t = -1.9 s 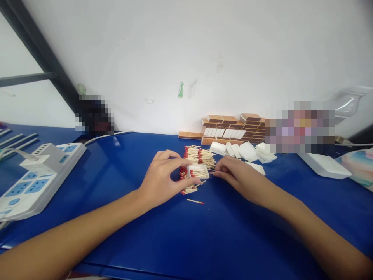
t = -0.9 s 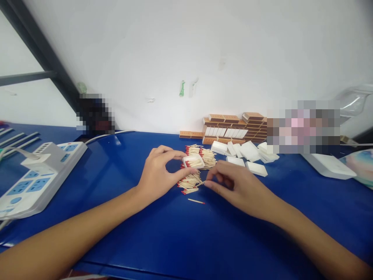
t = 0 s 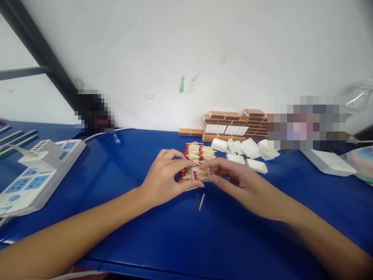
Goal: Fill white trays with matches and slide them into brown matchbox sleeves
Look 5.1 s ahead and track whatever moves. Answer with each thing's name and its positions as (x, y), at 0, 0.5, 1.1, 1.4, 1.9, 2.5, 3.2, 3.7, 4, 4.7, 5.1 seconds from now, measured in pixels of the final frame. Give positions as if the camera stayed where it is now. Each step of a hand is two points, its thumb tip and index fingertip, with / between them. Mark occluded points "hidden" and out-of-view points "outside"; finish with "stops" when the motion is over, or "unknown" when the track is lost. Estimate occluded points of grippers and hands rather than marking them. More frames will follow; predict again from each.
white matchbox tray: (200, 174) (195, 162) (198, 165) (190, 156) (190, 157) (200, 174) (201, 173) (202, 174) (198, 166) (194, 160) (193, 159)
small pinch of matches: hidden hidden (190, 189) (186, 190) (189, 191) (202, 172) hidden hidden hidden hidden hidden
small pinch of matches: hidden hidden hidden hidden hidden hidden (194, 191) (194, 191) (194, 191) (194, 191) (186, 190)
left hand: (202, 184)/(196, 165) (197, 171)/(187, 157) (200, 175)/(192, 159) (191, 161)/(183, 151) (191, 163)/(184, 152) (205, 185)/(197, 166) (202, 183)/(195, 165) (204, 186)/(197, 166) (199, 174)/(190, 158) (195, 166)/(187, 155) (195, 166)/(186, 154)
right hand: (212, 178)/(203, 174) (206, 203)/(207, 206) (209, 171)/(207, 173) (193, 191)/(191, 191) (196, 189)/(198, 191) (208, 171)/(207, 172) (211, 171)/(213, 175) (209, 172)/(208, 175) (213, 167)/(214, 171) (192, 195)/(191, 196) (191, 192)/(191, 190)

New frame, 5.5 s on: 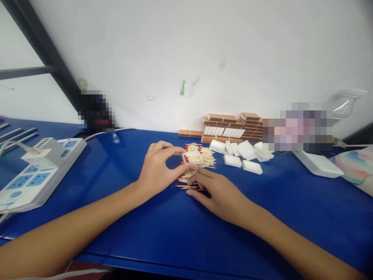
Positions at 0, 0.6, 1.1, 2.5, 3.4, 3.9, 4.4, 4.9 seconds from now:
white matchbox tray: (192, 158) (193, 158) (193, 159) (201, 176) (194, 160) (200, 172) (198, 167) (200, 170)
small pinch of matches: (186, 187) (187, 189) (186, 191) (200, 175) hidden hidden hidden hidden
red-tipped match: hidden hidden hidden hidden (200, 184) (204, 166) hidden hidden
left hand: (194, 165)/(186, 153) (194, 166)/(187, 154) (195, 166)/(186, 154) (203, 186)/(198, 166) (195, 170)/(189, 156) (200, 181)/(194, 163) (197, 174)/(191, 159) (200, 181)/(194, 162)
right hand: (191, 191)/(191, 189) (197, 190)/(197, 192) (190, 189)/(193, 191) (206, 173)/(209, 178) (207, 179)/(209, 181) (211, 169)/(214, 173) (215, 167)/(216, 167) (211, 167)/(212, 170)

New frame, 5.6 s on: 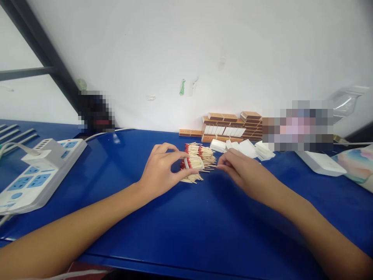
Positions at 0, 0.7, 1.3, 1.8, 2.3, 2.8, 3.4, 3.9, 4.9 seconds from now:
white matchbox tray: (194, 163) (199, 169) (191, 157) (193, 160) (201, 172) (201, 173) (199, 164) (196, 164) (192, 155)
brown matchbox sleeve: (251, 114) (251, 114) (251, 114) (251, 114) (251, 114) (251, 114) (251, 114) (255, 109) (210, 149)
left hand: (198, 172)/(189, 157) (202, 180)/(194, 162) (193, 162)/(184, 153) (196, 167)/(186, 155) (202, 183)/(195, 164) (202, 183)/(196, 164) (199, 174)/(192, 159) (197, 172)/(190, 157) (195, 164)/(186, 150)
right hand: (220, 165)/(221, 169) (213, 173)/(208, 175) (210, 172)/(207, 172) (210, 171)/(211, 175) (211, 169)/(211, 173) (213, 171)/(207, 172) (256, 127)/(259, 127) (239, 116)/(253, 114) (219, 150)/(215, 159)

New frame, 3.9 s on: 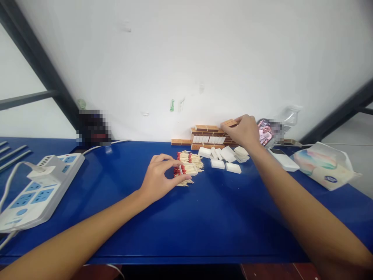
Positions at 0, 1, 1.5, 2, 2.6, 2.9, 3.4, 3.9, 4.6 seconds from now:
white matchbox tray: (188, 170) (184, 163) (185, 163) (184, 167) (179, 172) (180, 178) hidden hidden hidden
brown matchbox sleeve: (229, 124) (196, 157) (199, 158) (195, 160) (186, 167) (185, 171) (187, 169) (175, 149) (180, 141)
left hand: (189, 176)/(182, 164) (186, 170)/(178, 159) (187, 171)/(179, 160) (189, 178)/(181, 164) (190, 182)/(186, 160) (193, 194)/(187, 166) (192, 185)/(184, 165) (177, 157)/(172, 149) (185, 142)/(182, 138)
right hand: (219, 128)/(229, 126) (203, 157)/(202, 165) (201, 160)/(196, 152) (198, 162)/(193, 149) (191, 173)/(187, 155) (190, 178)/(182, 161) (190, 178)/(188, 158) (194, 173)/(190, 164) (193, 179)/(192, 179)

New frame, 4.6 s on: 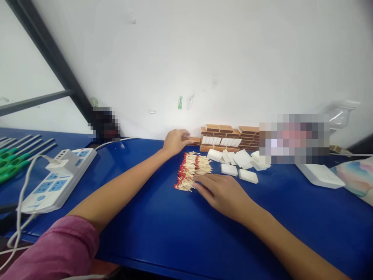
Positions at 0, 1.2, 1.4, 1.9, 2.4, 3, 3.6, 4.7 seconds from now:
white matchbox tray: (229, 170) (229, 170) (229, 170) (229, 170) (229, 170) (224, 166) (195, 180) (198, 200)
left hand: (192, 141)/(190, 137) (182, 170)/(182, 169) (182, 171)/(183, 170) (184, 173)/(184, 171) (184, 174)/(184, 171) (185, 176)/(185, 173) (192, 190)/(193, 166) (194, 209)/(192, 194)
right hand: (196, 184)/(195, 184) (199, 182)/(198, 187) (197, 185)/(195, 188) (197, 185)/(195, 190) (197, 186)/(196, 189) (220, 163)/(221, 160) (206, 185)/(205, 189) (203, 172)/(207, 172)

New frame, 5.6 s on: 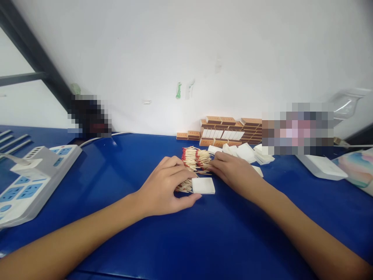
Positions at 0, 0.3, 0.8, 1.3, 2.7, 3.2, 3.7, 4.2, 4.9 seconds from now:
white matchbox tray: (203, 186) (202, 181) (198, 174) (199, 172) (198, 173) (198, 171) (197, 164) stops
bunch of matches: (204, 163) (206, 164) (206, 163) (208, 159) (200, 171) (200, 169) (199, 162) stops
left hand: (200, 195)/(200, 178) (197, 189)/(197, 173) (195, 184)/(196, 166) (195, 181)/(195, 164) (197, 180)/(194, 164) (196, 178)/(193, 163) (192, 171)/(188, 159) stops
right hand: (208, 166)/(213, 169) (213, 164)/(215, 168) (215, 164)/(214, 167) (216, 160)/(214, 159) (209, 175)/(200, 168) (211, 173)/(197, 169) (211, 164)/(207, 157) (203, 179)/(203, 145) (202, 181)/(197, 152)

